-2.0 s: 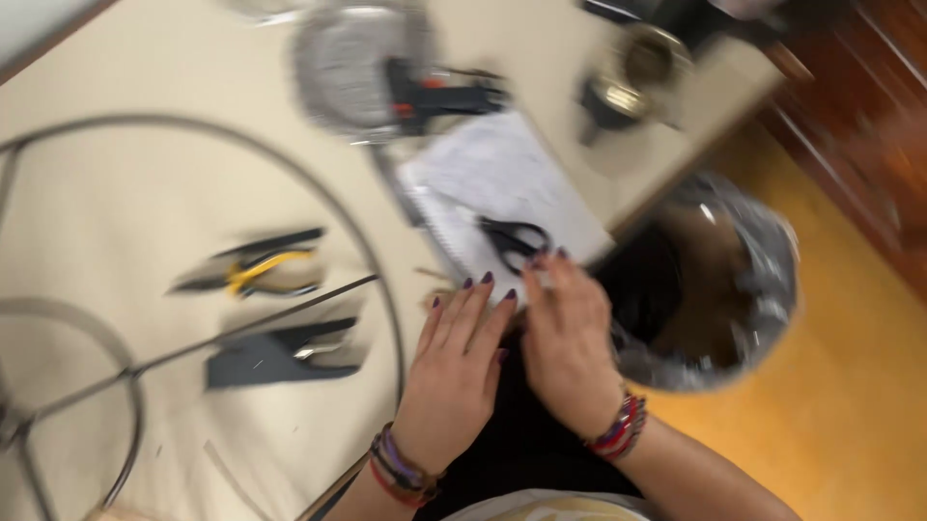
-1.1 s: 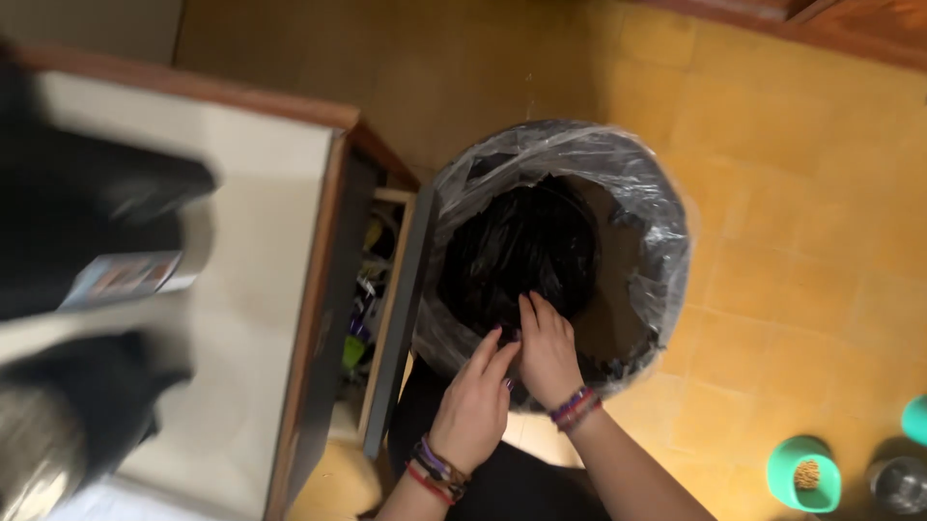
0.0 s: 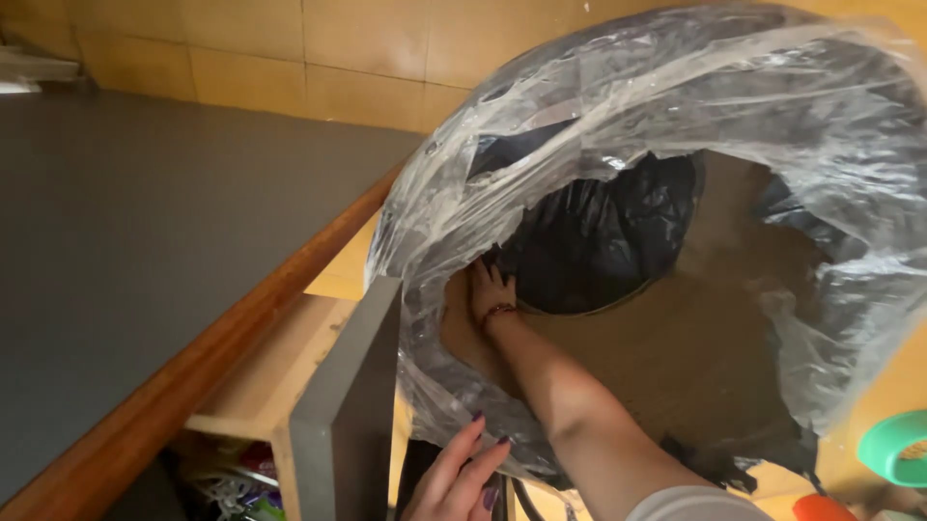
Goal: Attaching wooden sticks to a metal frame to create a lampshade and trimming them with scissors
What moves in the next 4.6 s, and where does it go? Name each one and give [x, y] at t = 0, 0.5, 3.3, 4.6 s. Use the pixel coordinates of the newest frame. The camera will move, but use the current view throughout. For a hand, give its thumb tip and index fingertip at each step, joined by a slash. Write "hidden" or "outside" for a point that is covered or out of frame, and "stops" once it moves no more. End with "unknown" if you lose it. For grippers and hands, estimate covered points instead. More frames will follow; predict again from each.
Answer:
long tan wicker strand: [594, 310] hidden outside outside
left hand: [471, 497]/[507, 450] outside outside outside
right hand: [482, 288]/[470, 268] outside outside outside

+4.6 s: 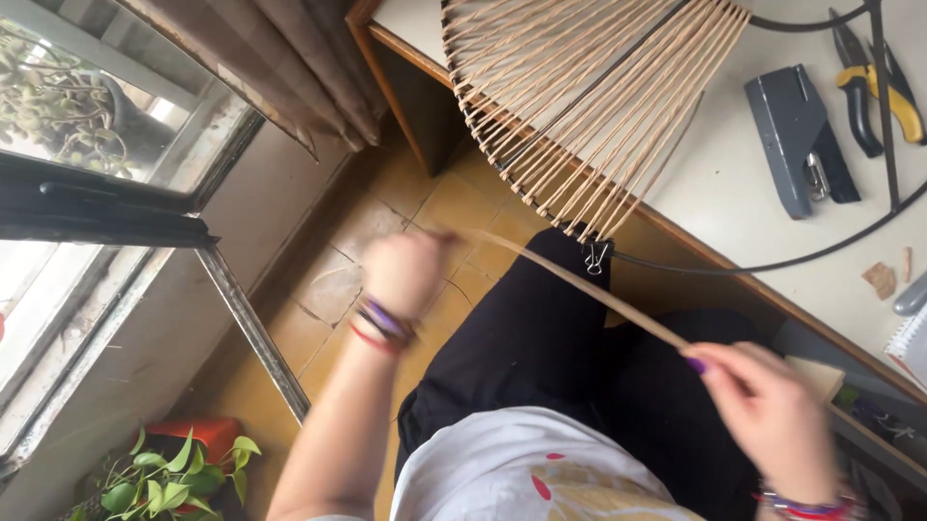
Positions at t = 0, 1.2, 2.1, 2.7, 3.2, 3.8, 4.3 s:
long tan wicker strand: [565, 275] [482, 344] [513, 295] [658, 284] [665, 299] [559, 298] [713, 368]
left hand: [434, 248]/[444, 239] [673, 402]/[664, 345] [722, 413]/[716, 333] [512, 246]/[522, 233] [490, 236]/[468, 252] [713, 397]/[738, 330] [695, 372]/[676, 361]
right hand: [708, 368]/[691, 353] [676, 364]/[670, 360] [704, 365]/[700, 358] [805, 379]/[801, 368] [828, 396]/[825, 389] [745, 378]/[740, 373] [753, 389]/[743, 385]

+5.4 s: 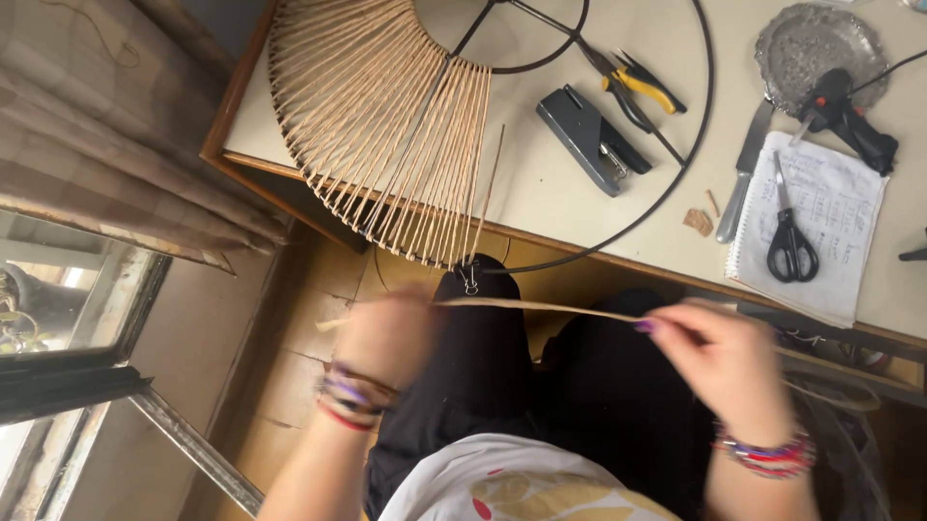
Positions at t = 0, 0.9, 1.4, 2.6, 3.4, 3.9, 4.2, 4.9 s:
long tan wicker strand: [529, 305] [577, 326] [665, 343] [707, 271] [498, 290] [547, 329] [532, 343] [522, 303]
black-handled scissors: [786, 226] [786, 226] [786, 226] [775, 228] [598, 325] [624, 313] [618, 324] [598, 303]
left hand: [419, 321]/[423, 314] [490, 319]/[501, 287] [651, 379]/[686, 294] [633, 267]/[645, 278] [370, 269]/[376, 268] [465, 321]/[480, 312] [463, 317]/[465, 313] [451, 306]/[468, 307]
right hand: [654, 327]/[650, 319] [663, 343]/[662, 343] [694, 353]/[697, 357] [787, 270]/[801, 245] [606, 362]/[598, 331] [634, 347]/[617, 312] [625, 354]/[603, 322] [601, 332]/[596, 293]

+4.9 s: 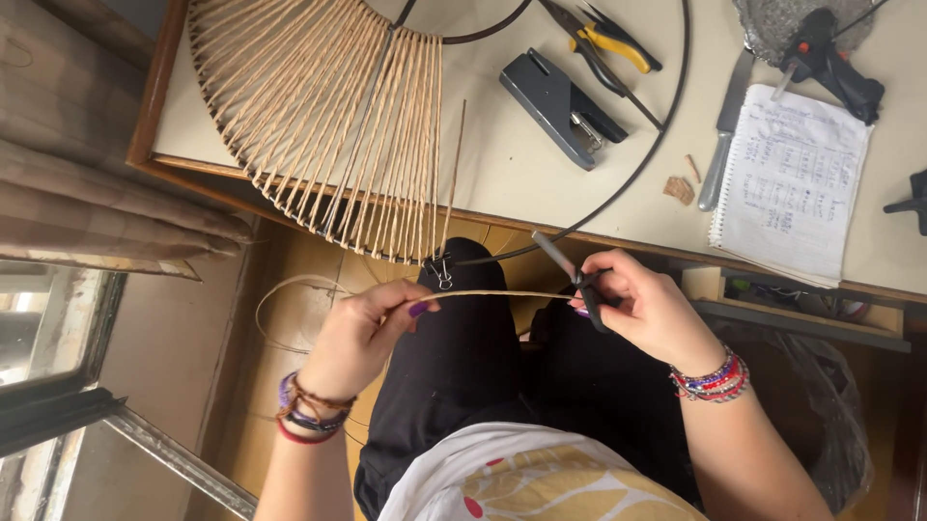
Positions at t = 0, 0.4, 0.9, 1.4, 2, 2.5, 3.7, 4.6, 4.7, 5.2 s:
long tan wicker strand: [500, 292] [539, 295] [540, 272] [546, 305] [559, 317] [574, 311] [628, 143] [535, 134] [534, 150] [428, 230]
black-handled scissors: [579, 282] [590, 264] [594, 344] [602, 336] [591, 331] [608, 322] [753, 145] [757, 156] [757, 157] [759, 164]
yellow and black pliers: [591, 39] [591, 39] [591, 39] [591, 39] [591, 39] [591, 39] [591, 39] [580, 47] [582, 56] [572, 147]
left hand: [423, 305]/[441, 305] [502, 305]/[512, 304] [481, 293]/[500, 296] [500, 319]/[507, 312] [526, 329]/[528, 326] [561, 325]/[555, 352] [622, 150]/[637, 179] [530, 65]/[553, 89] [530, 72]/[553, 96] [560, 166]/[545, 158]
right hand: [585, 313]/[577, 273] [587, 294]/[587, 237] [593, 404]/[576, 356] [590, 385]/[571, 340] [578, 384]/[572, 346] [603, 368]/[593, 341] [769, 192]/[765, 169] [587, 88]/[609, 51] [595, 96]/[613, 52] [581, 172]/[586, 157]

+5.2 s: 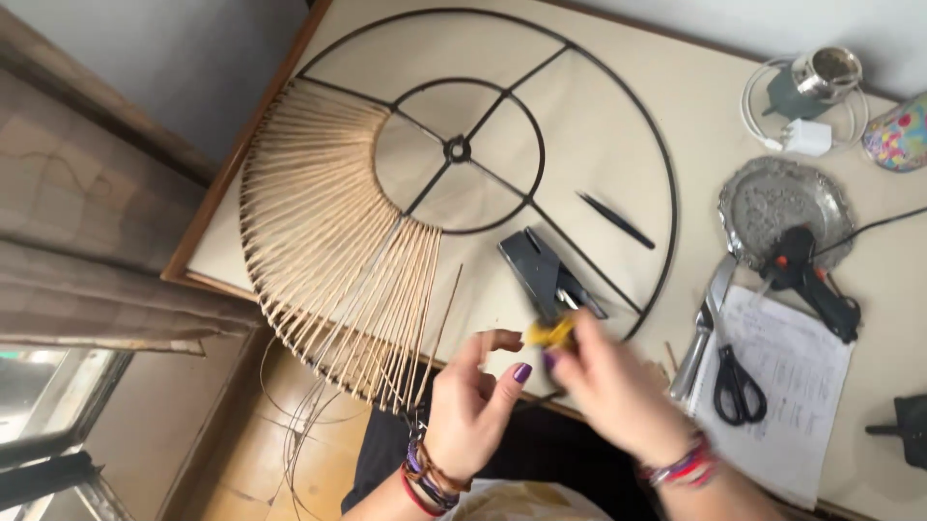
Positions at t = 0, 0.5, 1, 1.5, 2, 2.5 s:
long tan wicker strand: [398, 405] [393, 467] [393, 453] [363, 430] [349, 429] [351, 438]
yellow and black pliers: [549, 330] [523, 410] [546, 382] [535, 372] [529, 369] [523, 376]
left hand: [525, 368]/[518, 348] [504, 437]/[488, 445] [495, 394]/[501, 403] [439, 370]/[470, 383] [436, 377]/[468, 377] [459, 384]/[467, 387]
right hand: [555, 356]/[563, 338] [539, 422]/[533, 448] [544, 409]/[519, 369] [536, 416]/[514, 392] [558, 393]/[529, 352] [557, 387]/[534, 360]

